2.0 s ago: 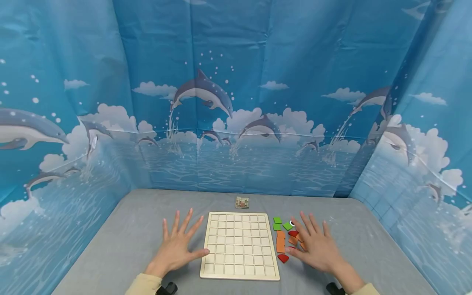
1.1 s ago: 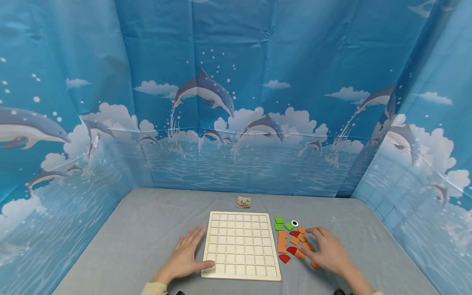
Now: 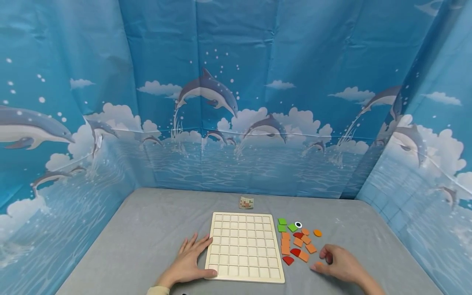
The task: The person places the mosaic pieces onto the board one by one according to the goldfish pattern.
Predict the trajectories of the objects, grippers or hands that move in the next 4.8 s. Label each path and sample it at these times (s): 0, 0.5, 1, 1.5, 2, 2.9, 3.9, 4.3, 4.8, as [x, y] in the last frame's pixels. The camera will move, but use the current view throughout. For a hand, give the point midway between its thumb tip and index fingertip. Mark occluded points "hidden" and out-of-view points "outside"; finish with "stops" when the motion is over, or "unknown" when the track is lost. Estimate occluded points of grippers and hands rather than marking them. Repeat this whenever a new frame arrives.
orange hexagonal mosaic piece: [319, 265] [319, 265] [319, 265] [320, 264] [321, 264] [319, 259] [283, 240] [265, 235] [246, 232]
right hand: [323, 263] [323, 263] [323, 263] [324, 264] [324, 265] [323, 258] [290, 239] [273, 234] [253, 231]

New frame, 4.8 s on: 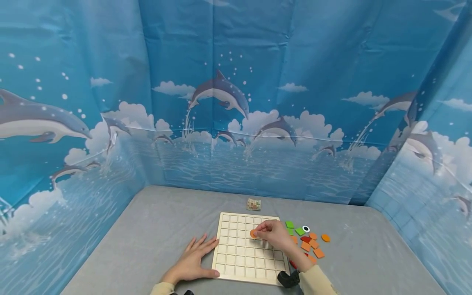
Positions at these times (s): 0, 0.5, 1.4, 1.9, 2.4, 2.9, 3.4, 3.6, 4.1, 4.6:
orange hexagonal mosaic piece: [254, 234] [241, 230] [226, 230] stops
right hand: [261, 232] [248, 229] [235, 230] [233, 231] [234, 231] [234, 232] [237, 235] [246, 233] [285, 225] [324, 231]

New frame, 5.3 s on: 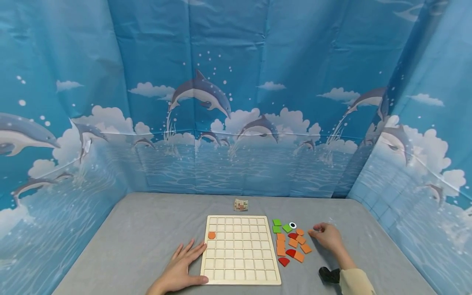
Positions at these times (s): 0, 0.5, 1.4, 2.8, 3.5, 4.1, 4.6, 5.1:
yellow-orange hexagonal mosaic piece: [311, 233] [311, 232] [311, 231] [300, 232] [281, 234] [259, 237] [241, 241] [226, 246]
right hand: [321, 232] [320, 234] [320, 234] [310, 232] [291, 231] [267, 236] [248, 239] [234, 244]

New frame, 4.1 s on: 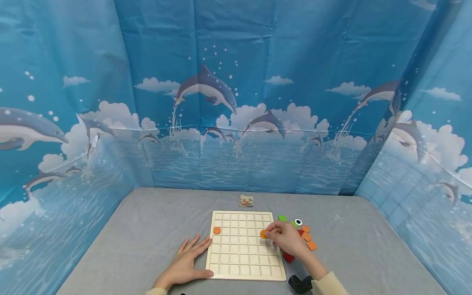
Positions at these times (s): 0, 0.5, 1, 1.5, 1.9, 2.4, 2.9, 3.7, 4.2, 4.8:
yellow-orange hexagonal mosaic piece: [264, 234] [246, 238] [232, 242] [222, 245] [218, 247] stops
right hand: [272, 233] [254, 236] [240, 241] [231, 243] [226, 245] stops

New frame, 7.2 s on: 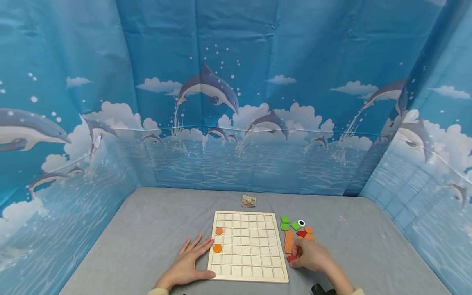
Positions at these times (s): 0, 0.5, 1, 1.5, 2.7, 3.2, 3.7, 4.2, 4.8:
red quarter-circle mosaic piece: [291, 259] [291, 258] [289, 254] [282, 245] [242, 230] [237, 231] stops
right hand: [299, 262] [299, 261] [298, 255] [289, 244] [251, 230] [246, 230] stops

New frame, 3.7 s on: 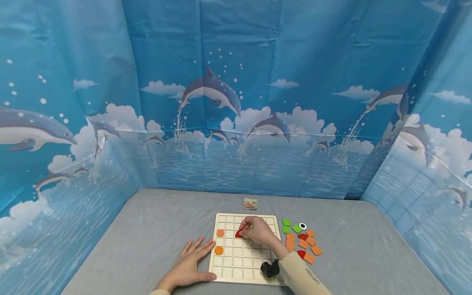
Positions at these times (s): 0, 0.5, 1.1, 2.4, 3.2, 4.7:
right hand: [247, 232] [247, 233] [247, 233] [248, 233] [278, 231] [316, 242]

